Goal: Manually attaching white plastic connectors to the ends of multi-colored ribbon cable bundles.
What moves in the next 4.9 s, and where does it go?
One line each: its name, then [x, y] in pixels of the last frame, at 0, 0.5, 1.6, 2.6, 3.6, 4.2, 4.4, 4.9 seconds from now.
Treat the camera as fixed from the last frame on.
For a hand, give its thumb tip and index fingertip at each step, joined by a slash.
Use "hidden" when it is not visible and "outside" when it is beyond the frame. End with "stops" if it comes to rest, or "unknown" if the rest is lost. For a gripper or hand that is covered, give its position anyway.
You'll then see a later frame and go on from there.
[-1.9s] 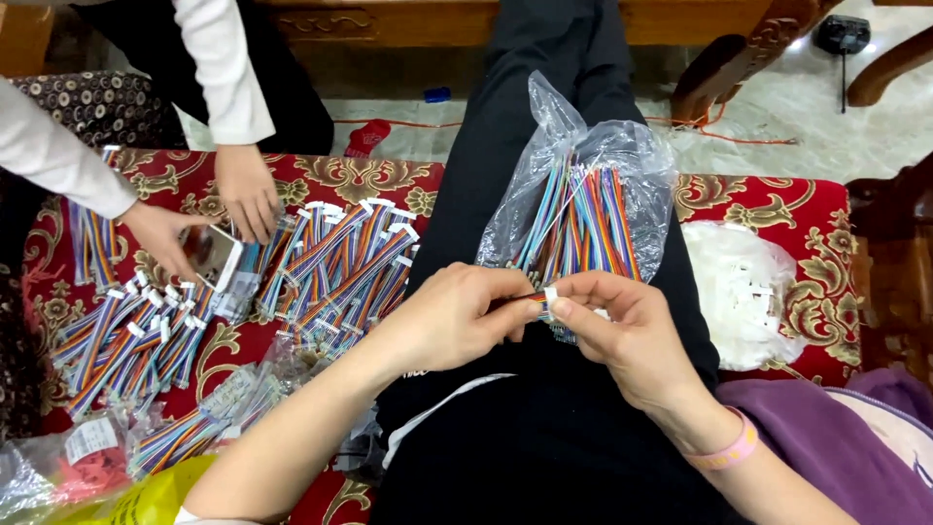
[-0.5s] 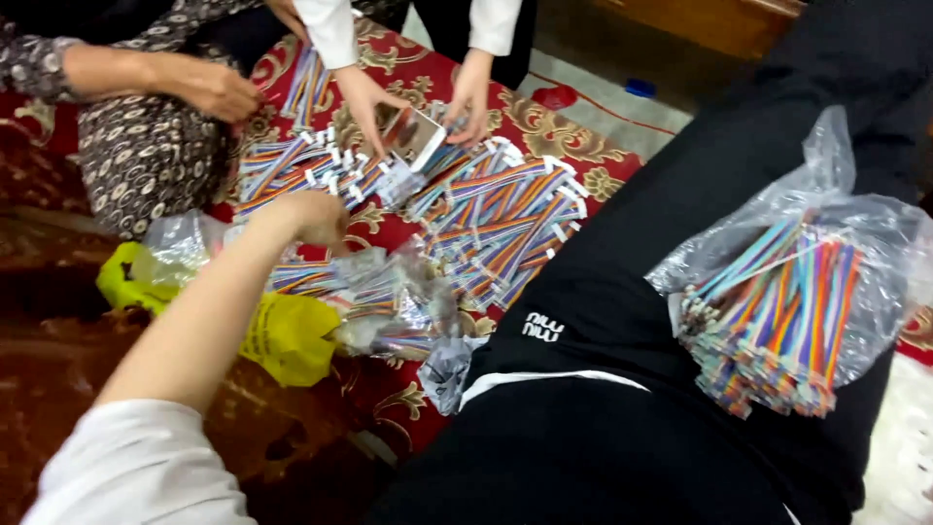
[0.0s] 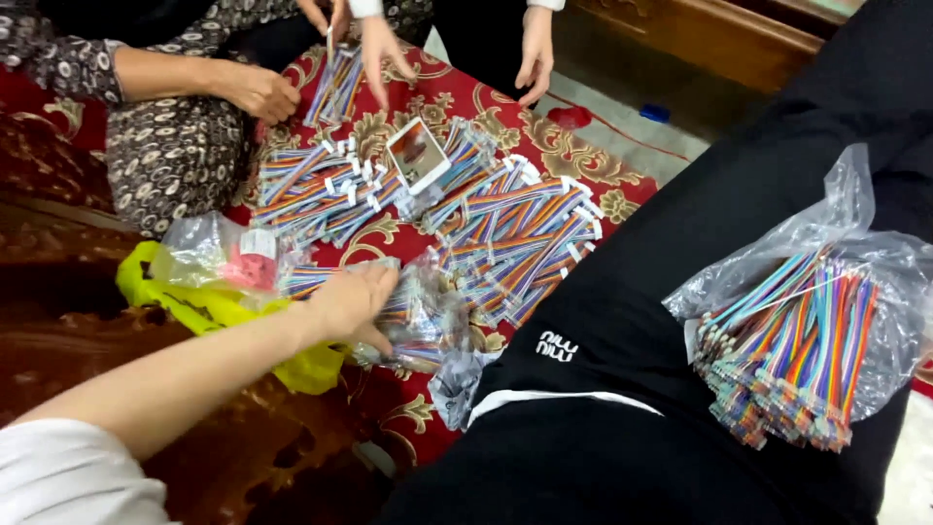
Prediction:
clear bag of bundled ribbon cables: [420, 314] [431, 330] [480, 195] [450, 196] [465, 192] [428, 137] [433, 146] [425, 150]
white smartphone: [417, 155] [417, 155] [420, 157] [424, 182] [409, 187] [384, 135] [399, 144] [389, 133]
left hand: [386, 357]/[389, 282] [401, 389]/[413, 292] [425, 129]/[397, 118] [437, 152]/[407, 157] [371, 186]/[426, 146] [375, 166]/[394, 103] [373, 170]/[400, 114] [380, 156]/[398, 121]

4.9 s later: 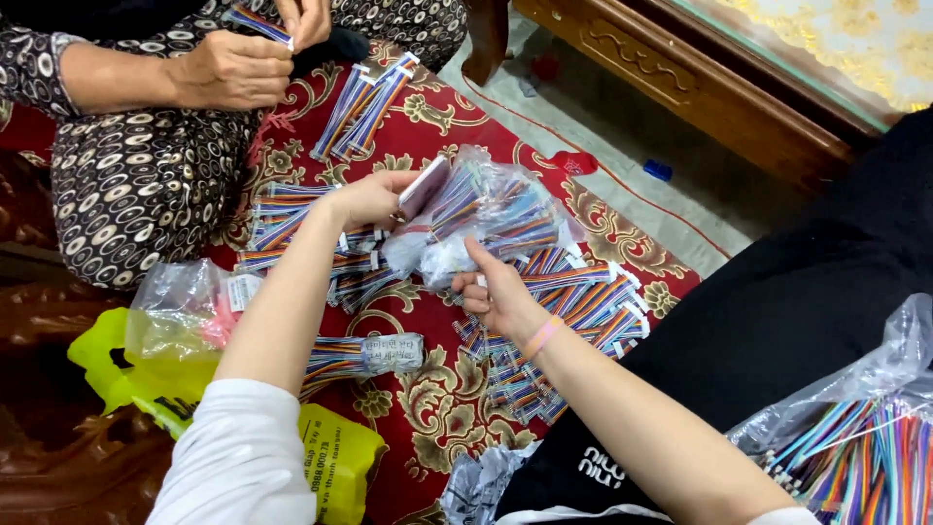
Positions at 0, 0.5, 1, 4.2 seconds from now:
clear bag of bundled ribbon cables: [474, 222] [482, 229] [480, 232] [615, 296]
white smartphone: [423, 187] [435, 200] [450, 199] [450, 199]
right hand: [465, 235]/[458, 265] [473, 248]/[463, 282] [471, 274]/[475, 287] outside

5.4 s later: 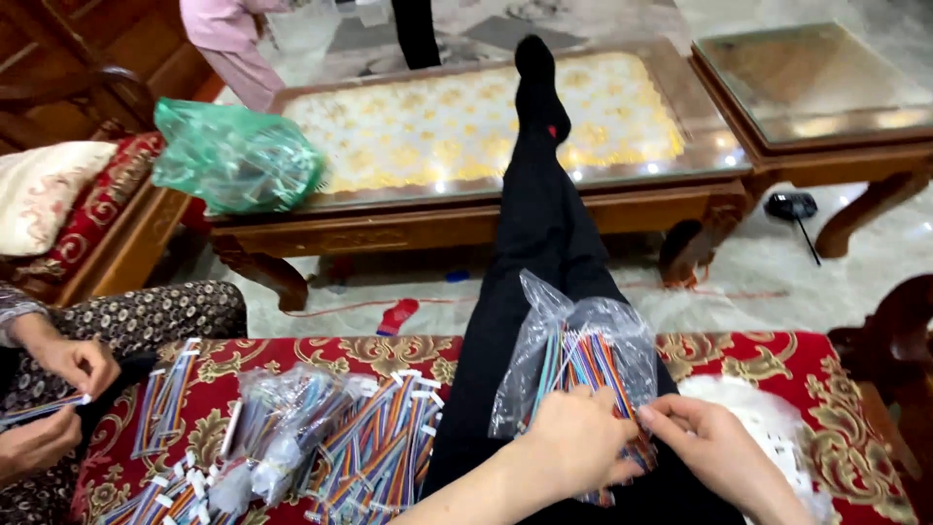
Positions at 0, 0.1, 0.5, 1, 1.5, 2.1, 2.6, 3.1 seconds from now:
rainbow ribbon cable: hidden hidden hidden [610, 403] [639, 397] [664, 391] [616, 357] [545, 382]
left hand: [641, 472]/[627, 434] [638, 469]/[628, 431] [619, 451]/[615, 424] [600, 424]/[612, 415] [601, 419]/[606, 412] [574, 396]/[590, 397] [600, 429]/[618, 427] [562, 386]/[560, 404]
right hand: [641, 414]/[637, 436] [637, 415]/[629, 431] [628, 420]/[624, 436] [613, 428]/[618, 434] [690, 418]/[694, 455] [757, 390]/[772, 422] [578, 444]/[574, 482] [558, 463]/[578, 498]

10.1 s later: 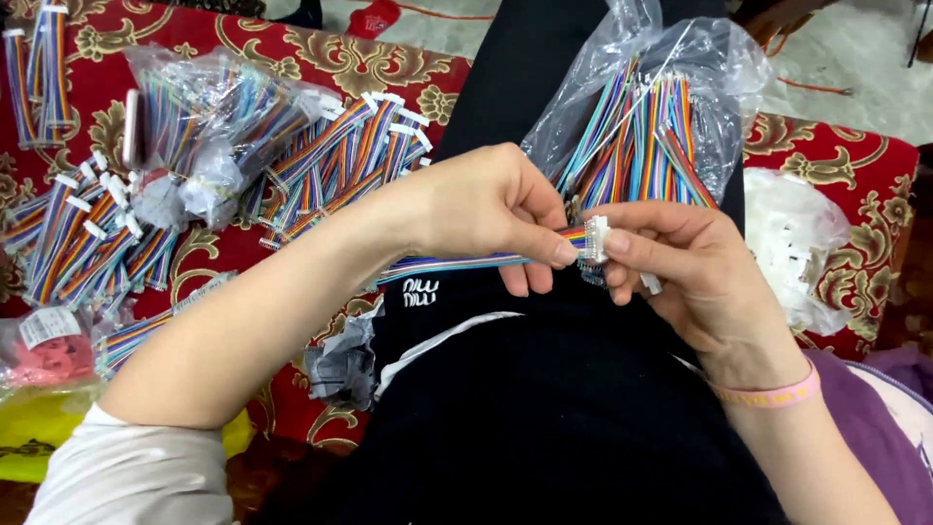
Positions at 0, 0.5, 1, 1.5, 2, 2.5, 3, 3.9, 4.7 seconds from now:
rainbow ribbon cable: [481, 258] [497, 248] [514, 241] [534, 247] [558, 214] [559, 210] [330, 126] [331, 134] hidden
rainbow ribbon cable: [688, 172] [688, 172] [688, 172] [688, 172] [688, 172] [688, 172] [688, 172] [798, 237] [655, 75]
white plastic connector: [598, 238] [608, 232] [606, 231] [597, 238] [607, 206] [611, 205] [367, 93] [379, 91] hidden
left hand: [574, 259]/[550, 269] [577, 252]/[556, 263] [586, 249]/[557, 266] [571, 250]/[539, 278] [570, 223]/[529, 232] [573, 213]/[546, 227] [357, 156]/[353, 122] [665, 292]/[676, 283] [636, 225]/[657, 218]
right hand: [608, 243]/[589, 221] [608, 238]/[595, 218] [601, 236]/[596, 225] [586, 238]/[587, 233] [598, 211]/[598, 205] [603, 210]/[601, 205] [762, 240]/[757, 210] [790, 293]/[787, 303] [628, 254]/[630, 278]

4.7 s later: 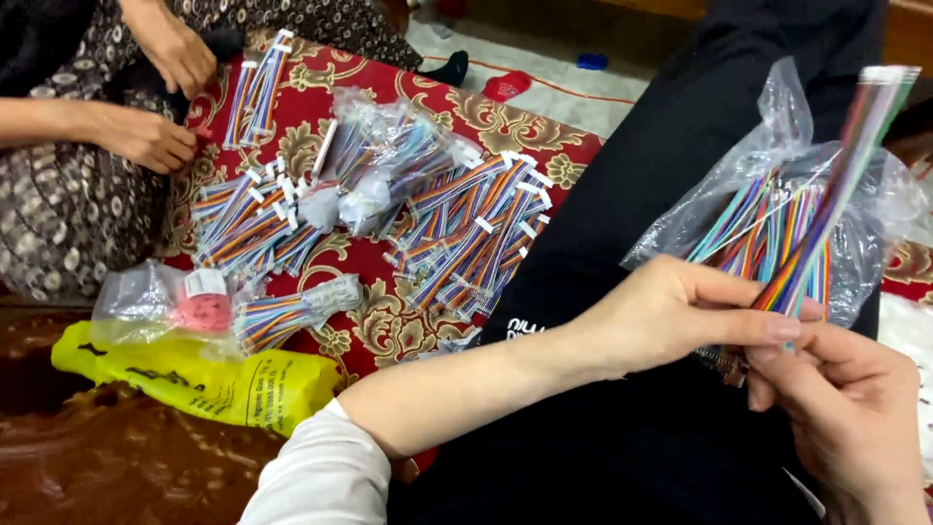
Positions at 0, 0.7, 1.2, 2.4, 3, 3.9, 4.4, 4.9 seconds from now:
rainbow ribbon cable: [834, 201] [695, 260] [695, 327] [681, 326] [679, 328] [665, 343] [651, 336] [646, 339]
white plastic connector: hidden hidden hidden hidden hidden [735, 313] [730, 331] [733, 353]
left hand: [789, 326]/[805, 324] [742, 203]/[759, 207] [775, 316]/[755, 331] [760, 310]/[753, 330] [749, 311]/[741, 328] [714, 347]/[719, 355] [704, 341]/[710, 350] [715, 353]/[711, 368]
right hand: [755, 351]/[753, 375] [699, 359]/[681, 374] [813, 257]/[819, 361] [795, 265]/[779, 337] [801, 263]/[795, 372] [744, 334]/[714, 261] [722, 327]/[702, 308] [721, 353]/[689, 308]

